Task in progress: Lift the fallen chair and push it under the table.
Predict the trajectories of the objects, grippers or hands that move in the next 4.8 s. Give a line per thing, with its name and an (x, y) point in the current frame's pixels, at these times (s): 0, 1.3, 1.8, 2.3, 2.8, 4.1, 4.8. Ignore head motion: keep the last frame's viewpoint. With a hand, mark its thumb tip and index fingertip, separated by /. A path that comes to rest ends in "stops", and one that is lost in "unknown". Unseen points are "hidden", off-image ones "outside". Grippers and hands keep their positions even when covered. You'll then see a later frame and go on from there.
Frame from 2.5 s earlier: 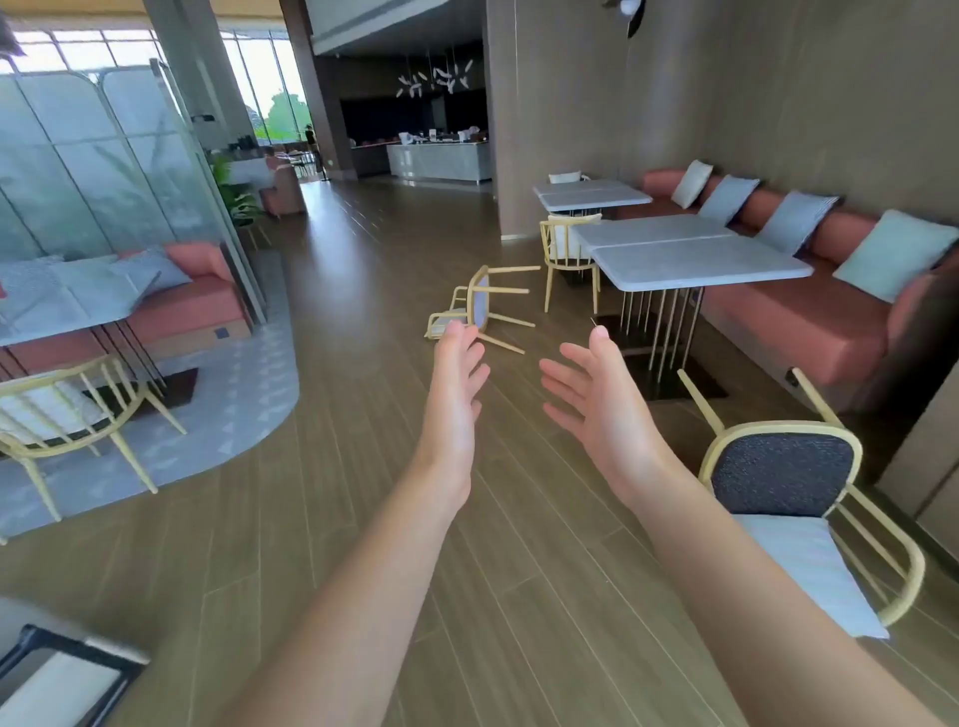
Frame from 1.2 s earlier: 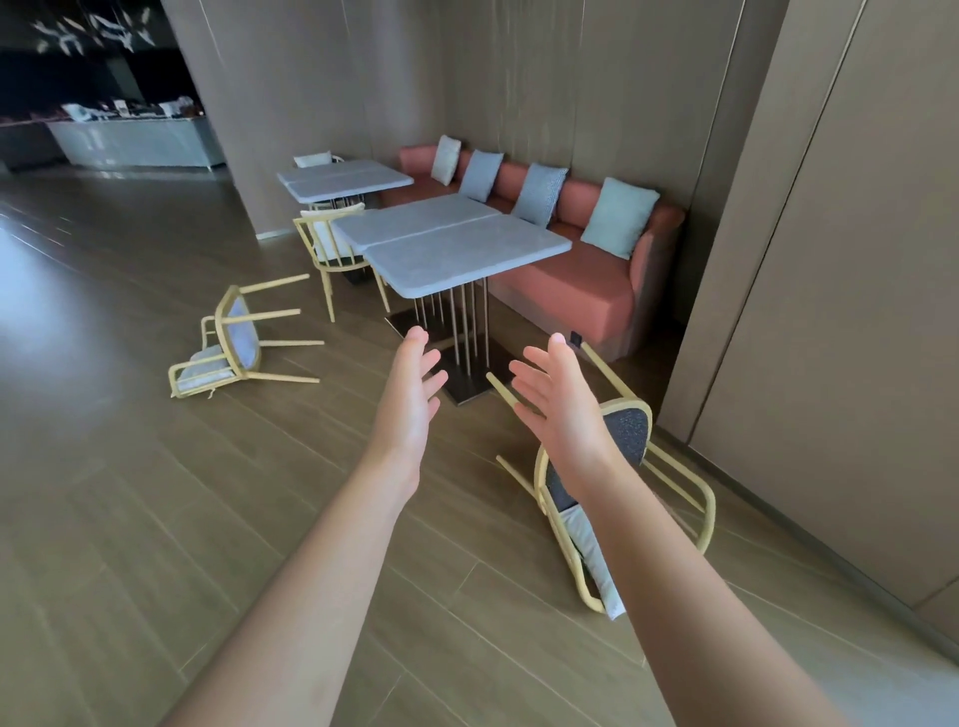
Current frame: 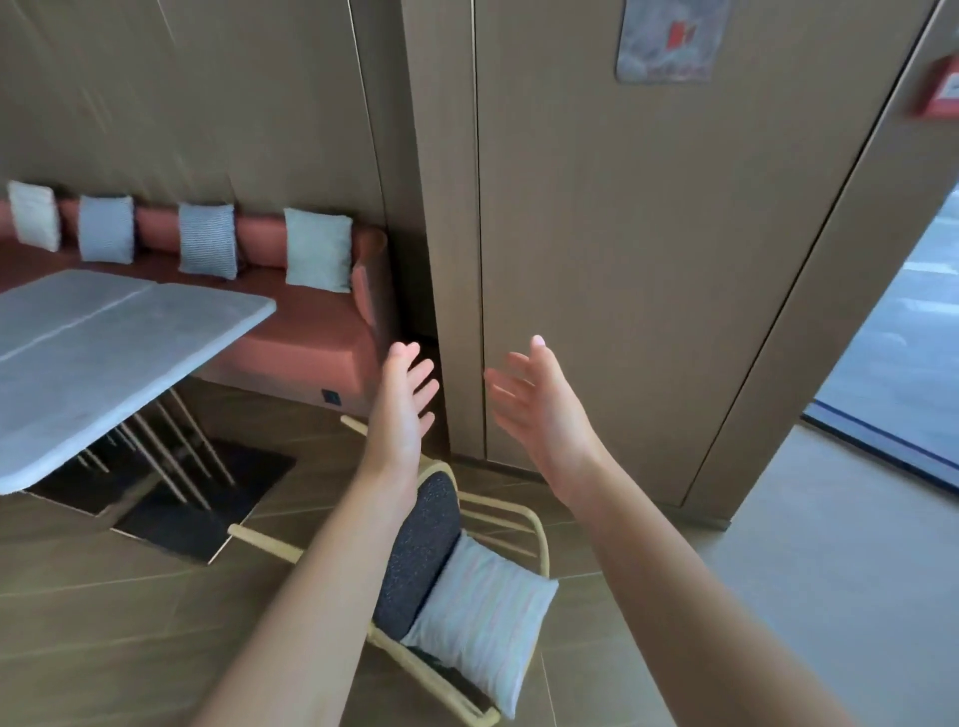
left hand: (398, 347)/(418, 341) (396, 332)/(405, 330) (405, 313)/(417, 312) (473, 330)/(466, 337) (489, 407)/(485, 414) (509, 553)/(510, 552) (549, 550)/(560, 537)
right hand: (530, 337)/(506, 351) (481, 296)/(449, 322) (481, 278)/(454, 295) (505, 292)/(486, 311) (512, 356)/(506, 374) (538, 504)/(529, 519) (566, 504)/(556, 519)

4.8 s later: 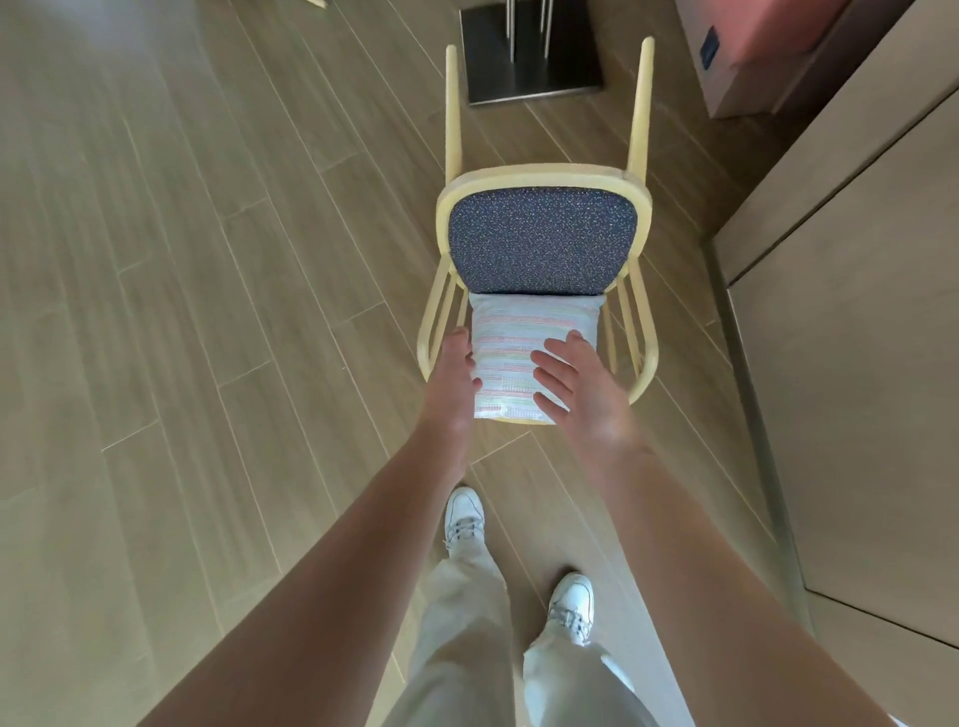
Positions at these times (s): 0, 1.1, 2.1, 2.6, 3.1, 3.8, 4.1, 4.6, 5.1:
left hand: (463, 333)/(492, 344) (504, 436)/(511, 427) (498, 409)/(502, 403) (493, 384)/(502, 384) (499, 382)/(511, 386) (510, 420)/(509, 425) (492, 421)/(486, 419) (489, 422)/(485, 414) (495, 423)/(489, 412)
right hand: (562, 339)/(540, 340) (579, 422)/(562, 417) (539, 414)/(533, 412) (525, 378)/(515, 379) (525, 386)/(515, 388) (535, 422)/(534, 424) (543, 421)/(546, 418) (554, 424)/(558, 417) (553, 423)/(557, 415)

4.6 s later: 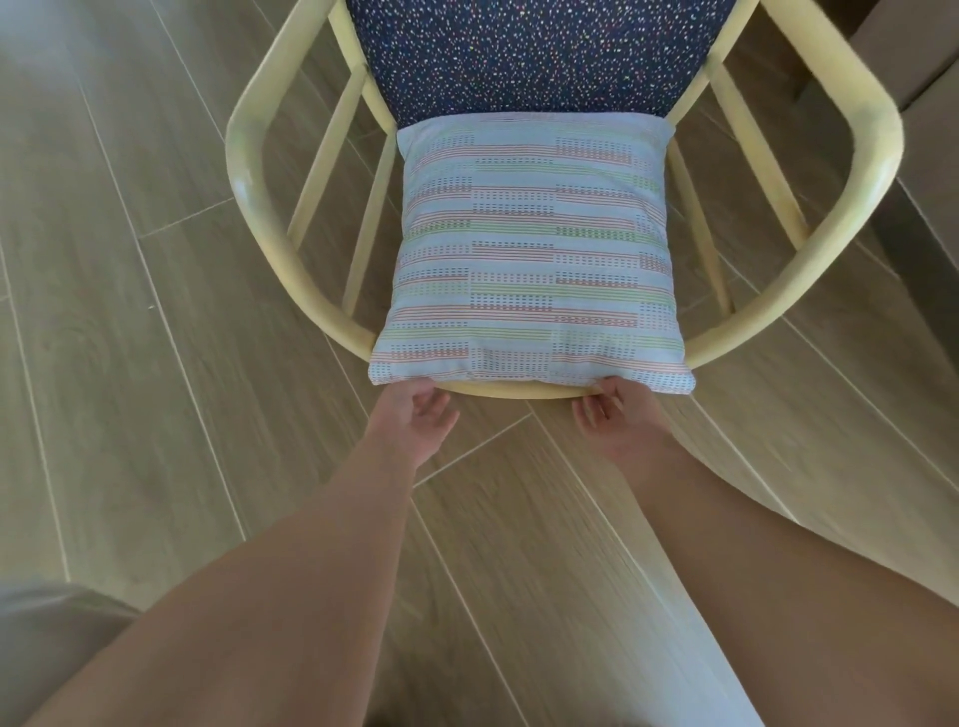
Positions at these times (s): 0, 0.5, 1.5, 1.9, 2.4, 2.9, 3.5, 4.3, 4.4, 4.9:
left hand: (443, 387)/(433, 373) (457, 388)/(443, 368) (459, 411)/(444, 385) (455, 418)/(445, 392) (455, 400)/(450, 383) (453, 420)/(447, 407) (409, 498)/(415, 485) (54, 280)/(152, 355) unknown
right hand: (589, 385)/(598, 369) (587, 383)/(593, 367) (581, 414)/(589, 391) (582, 420)/(590, 399) (576, 398)/(583, 391) (576, 429)/(587, 428) (630, 525)/(659, 515) unknown

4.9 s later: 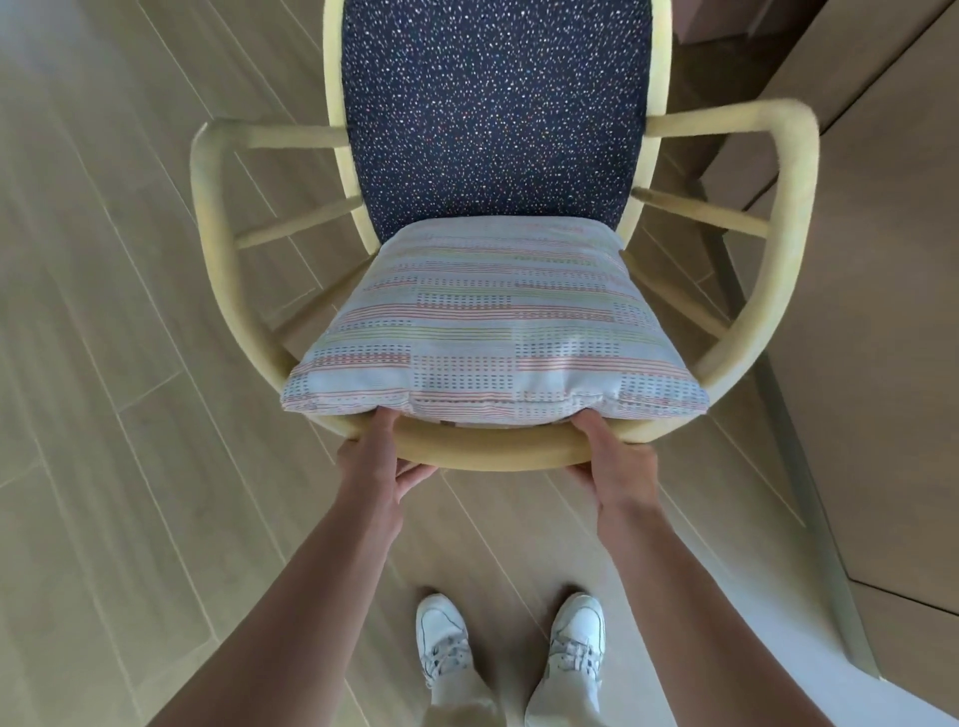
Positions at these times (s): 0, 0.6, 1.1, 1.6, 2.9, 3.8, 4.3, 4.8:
left hand: (404, 398)/(395, 407) (391, 239)/(387, 244) (363, 110)/(375, 130) (366, 44)/(374, 57) outside outside unknown
right hand: (568, 407)/(582, 400) (591, 229)/(600, 231) (611, 103)/(606, 113) (614, 20)/(615, 27) outside outside unknown

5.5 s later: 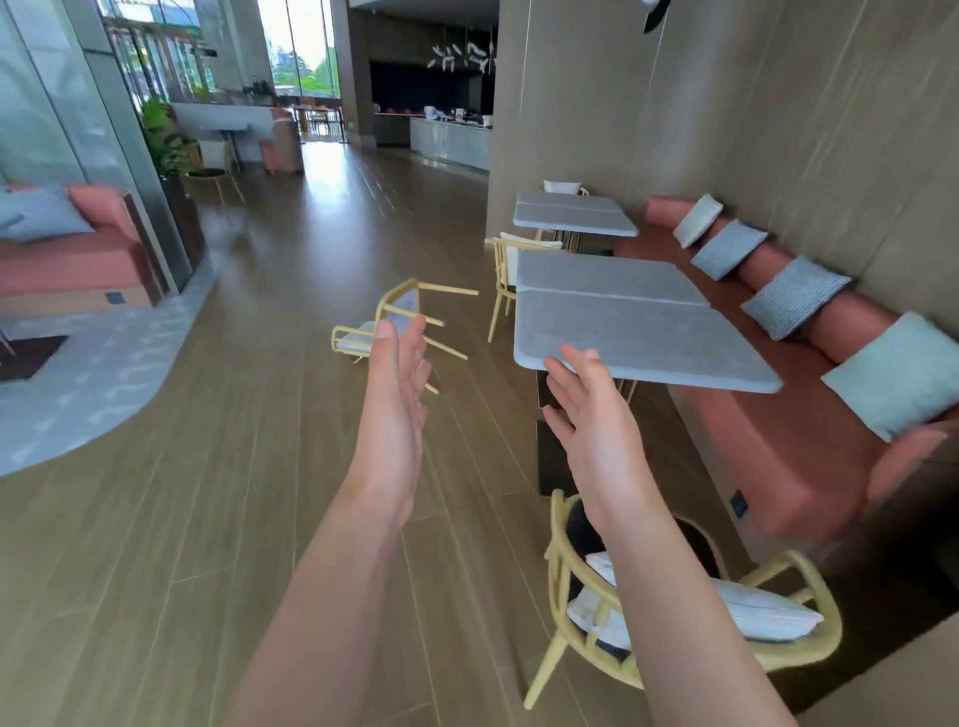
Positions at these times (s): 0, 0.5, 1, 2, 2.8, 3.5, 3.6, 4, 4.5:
left hand: (388, 328)/(429, 310) (231, 290)/(287, 284) (274, 247)/(302, 250) (290, 202)/(310, 211) (259, 179)/(273, 188) (245, 162)/(252, 171) (242, 163)/(250, 172) (245, 156)/(257, 164) (250, 152)/(260, 161)
right hand: (580, 351)/(553, 336) (401, 306)/(400, 306) (388, 260)/(373, 257) (361, 207)/(351, 207) (315, 189)/(313, 200) (289, 168)/(285, 178) (288, 171)/(285, 178) (282, 161)/(282, 168) (283, 157)/(283, 168)

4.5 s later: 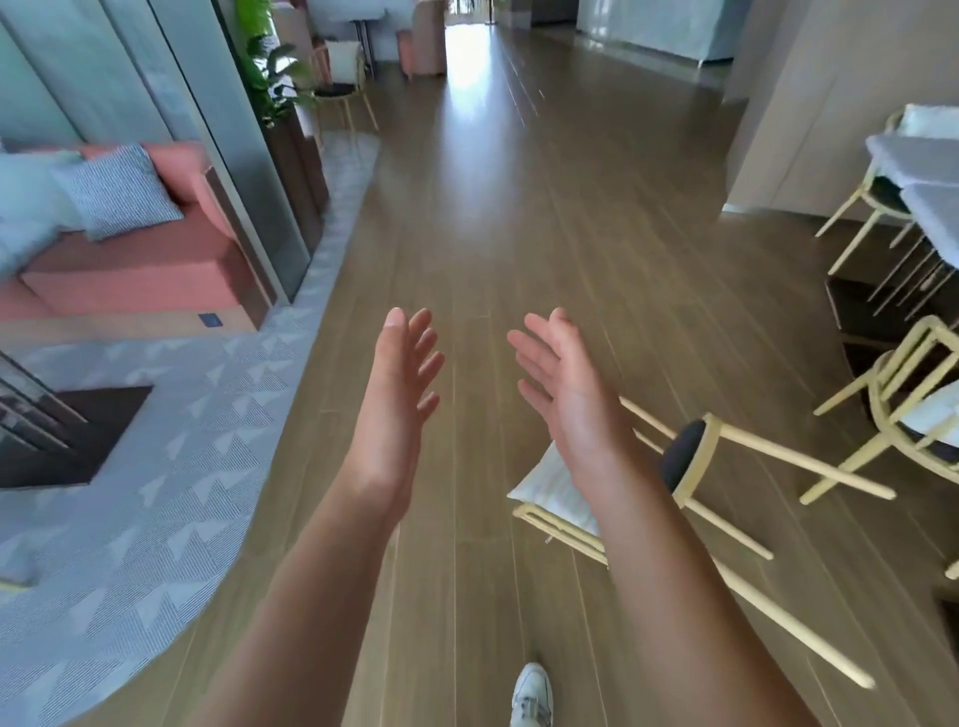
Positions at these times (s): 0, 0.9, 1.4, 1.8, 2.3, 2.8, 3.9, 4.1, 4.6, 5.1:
left hand: (396, 313)/(431, 301) (334, 136)/(367, 149) (340, 94)/(372, 108) (362, 62)/(388, 77) (421, 43)/(449, 62) (462, 50)/(496, 71) (553, 93)/(586, 125) (575, 92)/(605, 124) (609, 80)/(636, 110) (617, 97)/(640, 130)
right hand: (551, 310)/(523, 312) (425, 141)/(427, 162) (415, 113)/(422, 131) (426, 82)/(427, 94) (474, 74)/(479, 83) (487, 78)/(505, 93) (557, 125)/(586, 152) (575, 125)/(603, 155) (596, 112)/(619, 137) (592, 135)/(612, 157)

